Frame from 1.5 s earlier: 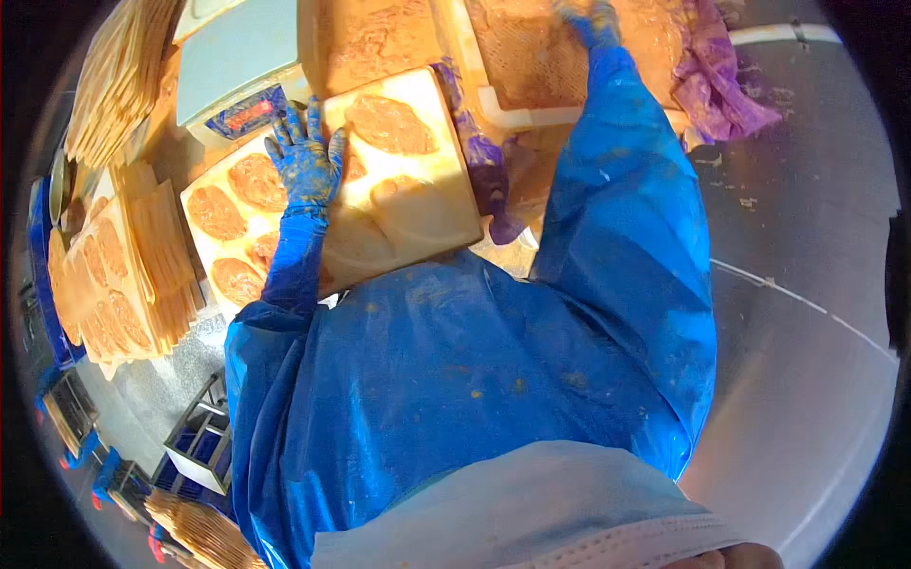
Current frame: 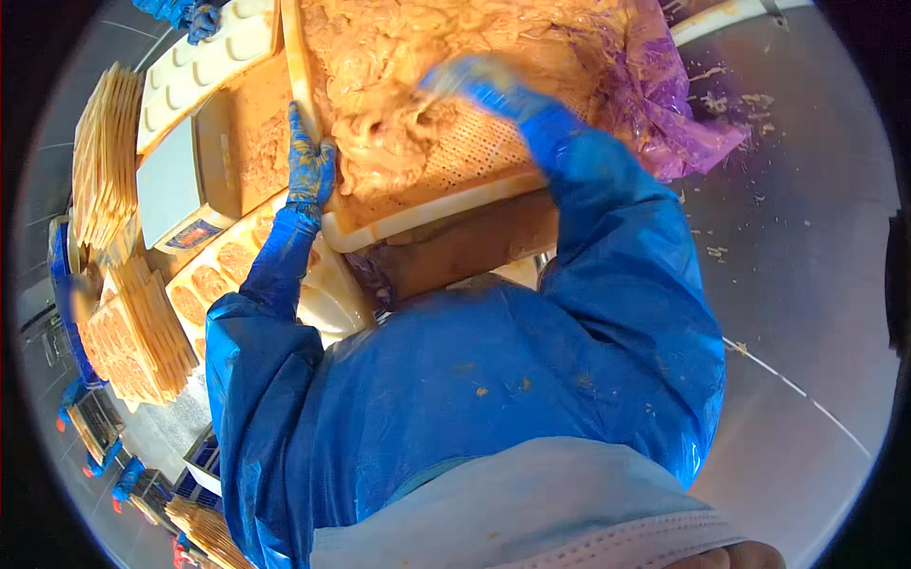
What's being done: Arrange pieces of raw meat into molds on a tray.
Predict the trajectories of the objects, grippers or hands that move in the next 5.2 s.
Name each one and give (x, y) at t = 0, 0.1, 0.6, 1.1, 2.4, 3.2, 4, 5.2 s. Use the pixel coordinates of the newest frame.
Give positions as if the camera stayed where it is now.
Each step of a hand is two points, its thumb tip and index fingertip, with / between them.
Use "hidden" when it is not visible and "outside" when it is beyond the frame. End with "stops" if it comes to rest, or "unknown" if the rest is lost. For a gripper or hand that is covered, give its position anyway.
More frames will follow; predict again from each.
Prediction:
purple plastic bag: (660, 97) (660, 97) (660, 97) (640, 56) (650, 112) (663, 40) (653, 62) (640, 131)
left hand: (327, 137)/(293, 101) (328, 138)/(294, 101) (334, 139)/(301, 104) (328, 139)/(295, 103) (320, 143)/(284, 107) (329, 137)/(293, 99) (331, 132)/(295, 96) (381, 156)/(376, 109)
right hand: (458, 68)/(440, 60) (558, 7)/(554, 0) outside outside (533, 96)/(536, 82) (580, 9)/outside (553, 18)/(559, 2) (493, 131)/(480, 112)

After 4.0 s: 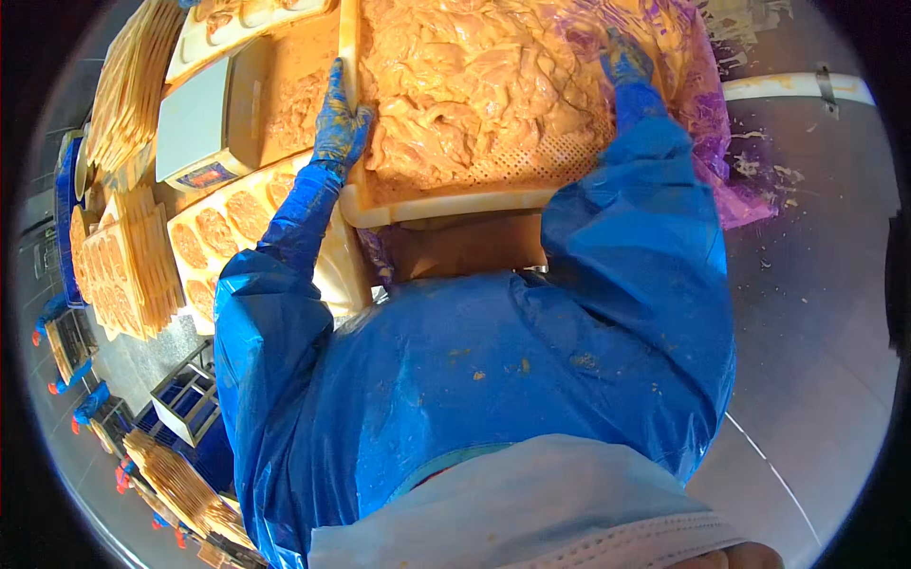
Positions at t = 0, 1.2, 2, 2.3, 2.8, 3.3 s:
piece of raw marinated meat: hidden hidden hidden (368, 276) (337, 257) (343, 263)
purple plastic bag: (695, 102) (669, 172) stops
left hand: (363, 105)/(334, 62) (409, 138)/(413, 90) (196, 279)/(201, 262) (216, 281)/(223, 262) (309, 250)/(313, 233) (317, 275)/(326, 257)
right hand: (606, 36)/(616, 21) (524, 135)/(515, 114) (510, 143)/(506, 127) (373, 242)/(356, 235) (356, 279)/(347, 259) (357, 261)/(360, 240)

